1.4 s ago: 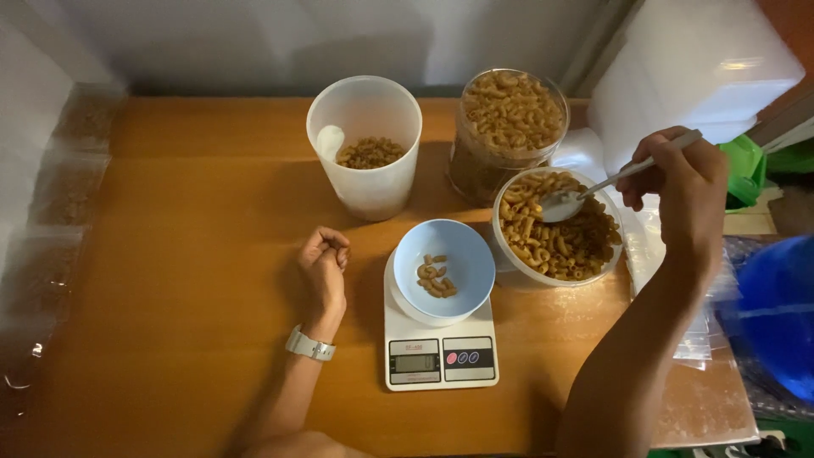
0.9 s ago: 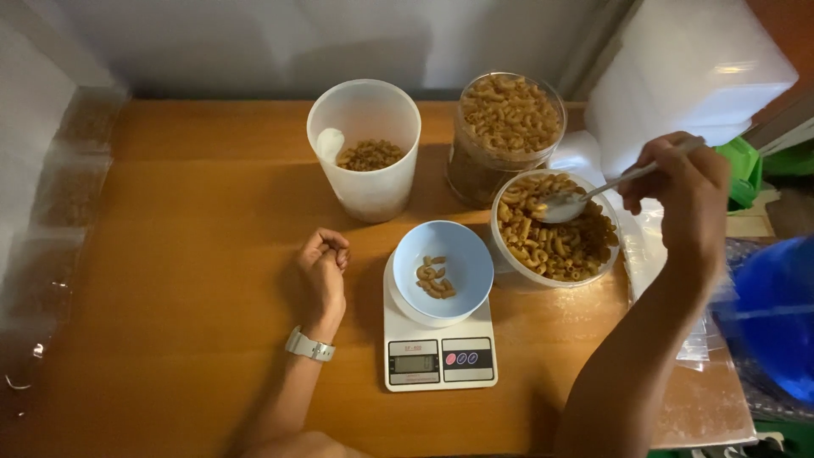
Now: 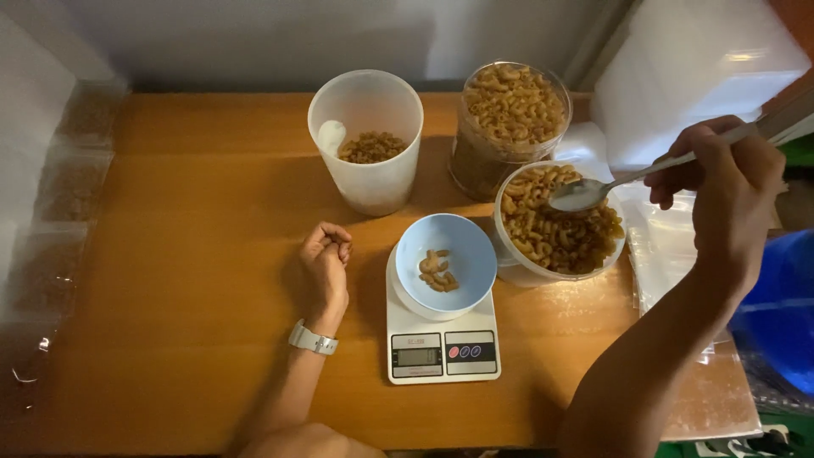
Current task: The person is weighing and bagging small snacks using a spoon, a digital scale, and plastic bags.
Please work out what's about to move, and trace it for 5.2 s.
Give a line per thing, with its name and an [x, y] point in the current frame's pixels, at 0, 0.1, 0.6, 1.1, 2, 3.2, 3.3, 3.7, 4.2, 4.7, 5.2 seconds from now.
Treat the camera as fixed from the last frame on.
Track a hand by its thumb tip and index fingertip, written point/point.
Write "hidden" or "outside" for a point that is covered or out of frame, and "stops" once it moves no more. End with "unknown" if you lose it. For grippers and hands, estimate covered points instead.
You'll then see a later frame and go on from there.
metal spoon: [633, 176] [634, 171] [609, 174] [608, 168] [609, 172] [609, 144] [596, 139] [575, 154] [577, 160] [614, 177] [595, 175]
right hand: [690, 140]/[669, 160] [683, 136]/[666, 158] [654, 144]/[639, 163] [658, 131]/[637, 148] [652, 148]/[638, 163] [671, 103]/[634, 135] [654, 105]/[626, 128] [616, 112]/[589, 142] [629, 108]/[598, 141] [664, 127]/[637, 167] [633, 133]/[614, 162]

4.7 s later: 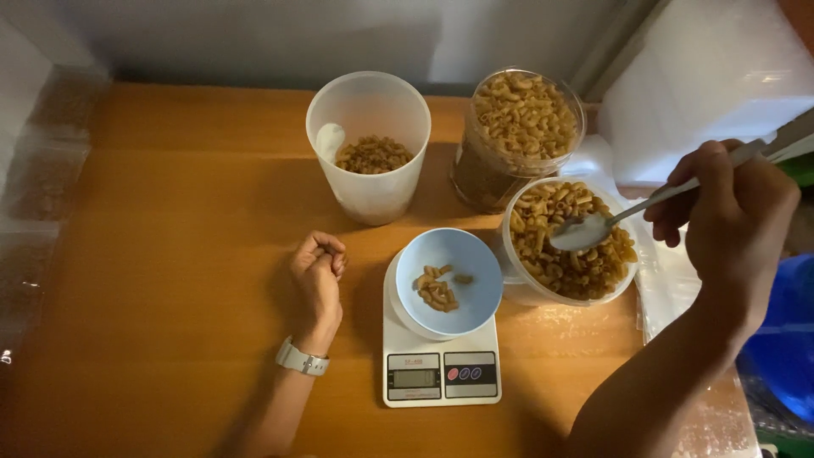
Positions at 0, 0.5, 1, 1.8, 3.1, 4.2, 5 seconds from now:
metal spoon: [641, 206] [617, 200] [636, 193] [631, 193] [631, 193] [634, 192] [663, 190]
right hand: [701, 156]/[667, 197] [660, 158]/[639, 188] [697, 139]/[659, 178] [683, 150]/[651, 184] [704, 137]/[660, 176] [695, 148]/[663, 177] [720, 154]/[678, 181]

